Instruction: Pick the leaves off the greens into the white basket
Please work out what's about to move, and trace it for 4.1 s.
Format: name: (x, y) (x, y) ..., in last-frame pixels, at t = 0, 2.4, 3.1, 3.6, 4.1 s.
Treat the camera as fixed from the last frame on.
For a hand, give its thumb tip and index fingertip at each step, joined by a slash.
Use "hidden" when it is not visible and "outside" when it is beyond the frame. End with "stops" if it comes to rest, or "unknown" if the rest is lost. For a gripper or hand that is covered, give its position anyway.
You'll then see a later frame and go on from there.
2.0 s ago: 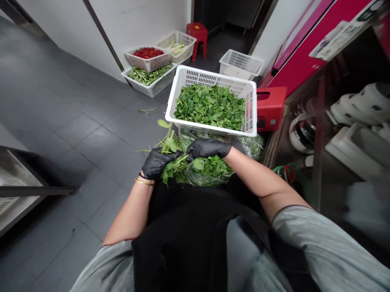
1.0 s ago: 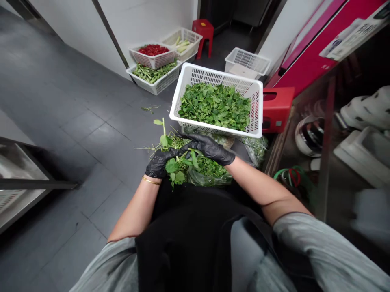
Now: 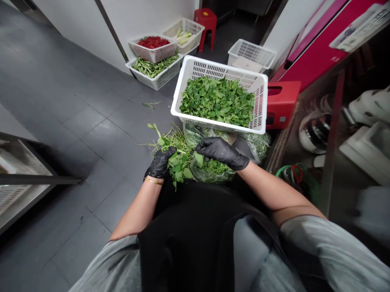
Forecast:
bunch of leafy green stems: (175, 160) (159, 135) (149, 132) (150, 134) (156, 135)
left hand: (178, 150)/(175, 151) (166, 126)/(166, 131) (150, 125)/(153, 128) (150, 125)/(150, 130) (164, 132)/(161, 136)
right hand: (193, 153)/(194, 155) (182, 131)/(184, 132) (188, 131)/(189, 133) (190, 148)/(190, 149) unknown

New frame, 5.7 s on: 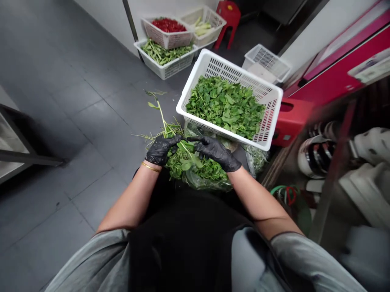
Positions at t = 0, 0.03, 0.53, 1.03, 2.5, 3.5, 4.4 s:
bunch of leafy green stems: (175, 146) (177, 147) (187, 165) (192, 168) (195, 158) (193, 165) (179, 142)
left hand: (185, 137)/(182, 137) (187, 138)/(184, 138) (199, 168)/(192, 160) (202, 169)/(196, 164) (203, 151)/(200, 146) (200, 151)/(197, 148) (188, 138)/(183, 139)
right hand: (187, 151)/(187, 148) (186, 151)/(187, 147) (191, 153)/(195, 158) (198, 168)/(201, 164) (195, 159)/(191, 161) (198, 171)/(195, 174) (217, 112)/(214, 108)

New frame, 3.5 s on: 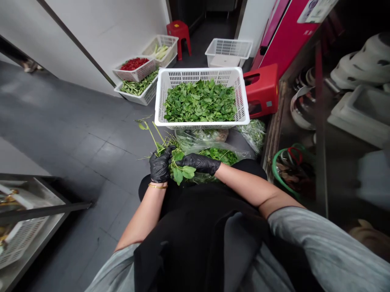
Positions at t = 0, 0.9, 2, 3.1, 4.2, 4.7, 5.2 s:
bunch of leafy green stems: (173, 161) (161, 148) (167, 159) (161, 154) (168, 159) (152, 150) (158, 152)
left hand: (173, 147)/(173, 147) (165, 142)/(164, 144) (166, 150)/(164, 149) (160, 146)/(161, 151) (169, 150)/(171, 149) (157, 143)/(160, 147) (152, 137)/(158, 138)
right hand: (177, 164)/(181, 168) (181, 112)/(181, 110) (170, 161)/(175, 164) (163, 147)/(164, 148) (169, 155)/(173, 157) (180, 112)/(175, 120) (162, 157)/(167, 163)

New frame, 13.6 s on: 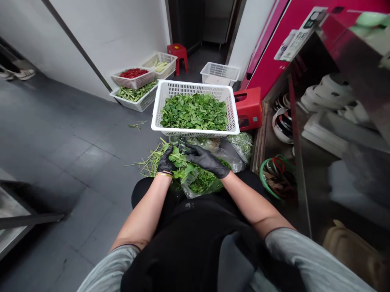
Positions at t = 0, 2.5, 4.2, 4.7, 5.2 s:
bunch of leafy green stems: (179, 162) (156, 163) (173, 162) (155, 142) (169, 162)
left hand: (175, 143)/(179, 142) (168, 154)/(167, 150) (176, 146)/(177, 145) (160, 129)/(164, 128) unknown

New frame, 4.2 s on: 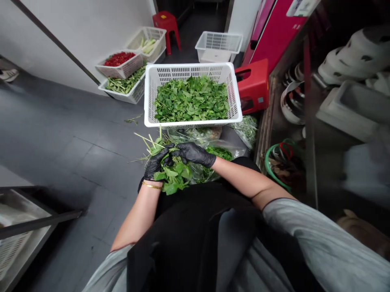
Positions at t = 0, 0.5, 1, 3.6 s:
bunch of leafy green stems: (169, 165) (145, 146) (165, 164) (169, 165)
left hand: (170, 148)/(171, 146) (150, 130)/(153, 130) unknown
right hand: (169, 159)/(170, 159) (194, 132)/(195, 136) (166, 137)/(169, 142) (168, 142)/(172, 144)

